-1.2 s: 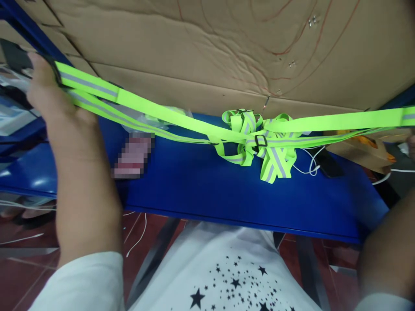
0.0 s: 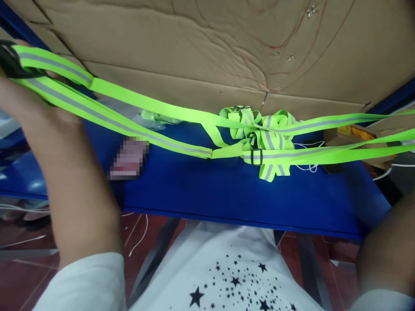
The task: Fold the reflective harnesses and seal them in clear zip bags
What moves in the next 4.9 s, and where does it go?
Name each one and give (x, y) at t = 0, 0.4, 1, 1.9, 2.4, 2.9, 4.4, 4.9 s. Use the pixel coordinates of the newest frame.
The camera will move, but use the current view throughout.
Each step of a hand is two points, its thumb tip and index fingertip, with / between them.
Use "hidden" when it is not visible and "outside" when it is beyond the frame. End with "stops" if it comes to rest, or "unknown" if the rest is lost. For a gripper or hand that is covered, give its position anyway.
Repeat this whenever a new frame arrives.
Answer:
neon green reflective harness with black buckle: hidden hidden (237, 155) (236, 161) (238, 162) (238, 164) (252, 169) (253, 171)

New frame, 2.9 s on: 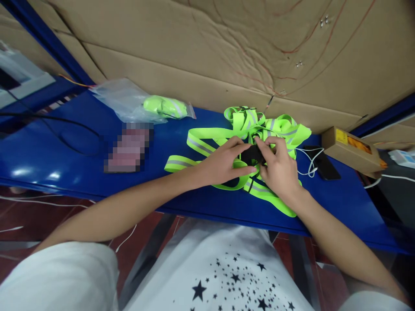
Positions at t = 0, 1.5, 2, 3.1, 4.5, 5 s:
neon green reflective harness with black buckle: (241, 164) (257, 170) (259, 172) (245, 137) (238, 171) (237, 172)
left hand: (256, 171)/(255, 149) (254, 179)/(254, 147) (264, 199)/(265, 182) (229, 125)/(237, 118) (252, 171)/(245, 159) (251, 185)/(259, 164)
right hand: (265, 160)/(256, 138) (262, 176)/(255, 160) (274, 165)/(269, 173) (313, 124)/(273, 122) (246, 167)/(235, 151) (243, 159)/(238, 141)

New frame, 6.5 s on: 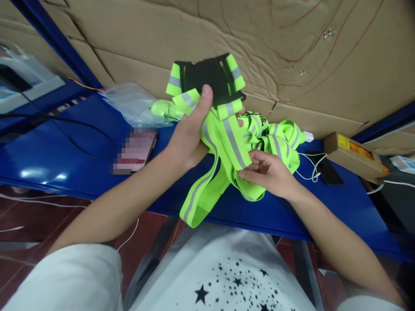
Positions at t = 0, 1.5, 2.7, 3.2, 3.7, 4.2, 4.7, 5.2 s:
neon green reflective harness with black buckle: (217, 134) (196, 100) (243, 180) (239, 183) (244, 173) (247, 172) (233, 136) (197, 102)
left hand: (212, 77)/(234, 98) (172, 50)/(218, 64) (268, 181)/(269, 170) (262, 157)/(270, 187) (265, 170)/(267, 170) (260, 182)/(276, 171) (241, 124)/(257, 124) (194, 79)/(213, 68)
right hand: (240, 173)/(243, 163) (246, 167)/(237, 167) (255, 165)/(255, 151) (257, 174)/(241, 158) (257, 171)/(253, 158) (264, 165)/(249, 159) (257, 158)/(251, 151) (235, 171)/(231, 157)

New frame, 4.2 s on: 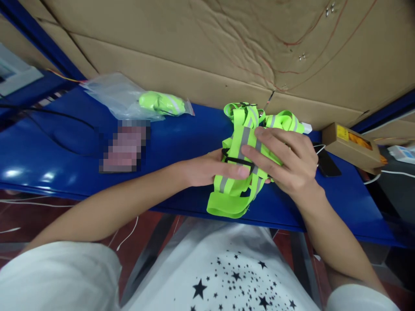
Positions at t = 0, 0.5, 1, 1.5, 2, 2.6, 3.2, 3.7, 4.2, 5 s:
neon green reflective harness with black buckle: (241, 166) (225, 127) (184, 90) (194, 108) (201, 110) (198, 105) (224, 129) (253, 166) (251, 183) (241, 181)
left hand: (254, 176)/(272, 164) (234, 114)/(251, 113) (178, 61)/(199, 48) (191, 76)/(204, 69) (197, 77)/(208, 76) (172, 58)/(193, 53) (235, 122)/(238, 124) (263, 179)/(270, 161) (253, 155)/(270, 159) (266, 167)/(264, 160)
right hand: (260, 157)/(243, 152) (252, 151)/(245, 143) (230, 165)/(226, 151) (247, 155)/(226, 141) (234, 158)/(240, 136) (254, 146)/(247, 141) (257, 148)/(263, 120) (261, 152)/(266, 141) (266, 163)/(250, 154) (251, 165)/(247, 154)

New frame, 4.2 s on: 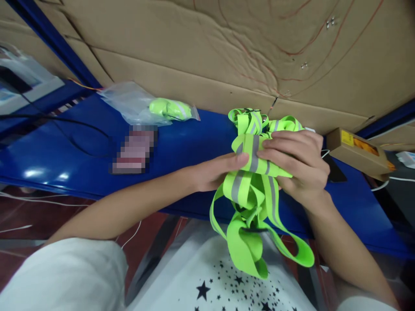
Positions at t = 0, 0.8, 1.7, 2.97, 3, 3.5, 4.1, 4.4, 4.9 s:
neon green reflective harness with black buckle: (254, 186) (245, 185) (273, 152) (286, 151) (286, 151) (287, 144) (286, 147) (272, 158) (262, 161)
left hand: (257, 159)/(273, 163) (269, 171)/(268, 164) (260, 169)/(258, 138) (249, 173)/(253, 161) (250, 171)/(251, 160) (246, 133)/(241, 143) (237, 156)/(248, 136) (268, 183)/(276, 144) (267, 176)/(274, 161)
right hand: (269, 167)/(254, 158) (255, 169)/(250, 157) (287, 152)/(295, 134) (312, 138)/(304, 136) (312, 138)/(304, 136) (308, 136)/(307, 131) (293, 152)/(307, 130) (271, 168)/(280, 138) (266, 154)/(272, 132)

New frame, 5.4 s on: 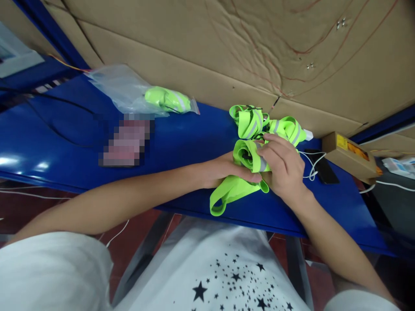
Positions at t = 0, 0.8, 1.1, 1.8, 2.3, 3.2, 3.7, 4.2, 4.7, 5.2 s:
neon green reflective harness with black buckle: (248, 168) (242, 152) (245, 146) (257, 160) (250, 173) (255, 160) (249, 157) (251, 159) (245, 170) (252, 172)
left hand: (267, 182)/(270, 160) (257, 155)/(258, 139) (259, 158)/(257, 126) (252, 172)/(270, 148) (232, 181)/(273, 174) (265, 180)/(253, 124) (258, 177)/(250, 150) (240, 166)/(251, 153) (248, 187)/(250, 155) (238, 175)/(263, 164)
right hand: (258, 159)/(251, 151) (271, 144)/(252, 137) (248, 164)/(225, 165) (248, 170)/(248, 164) (273, 141)/(244, 156) (259, 153)/(251, 152) (249, 158)/(253, 150) (243, 171)/(250, 135) (238, 170)/(242, 147) (236, 188)/(239, 145)

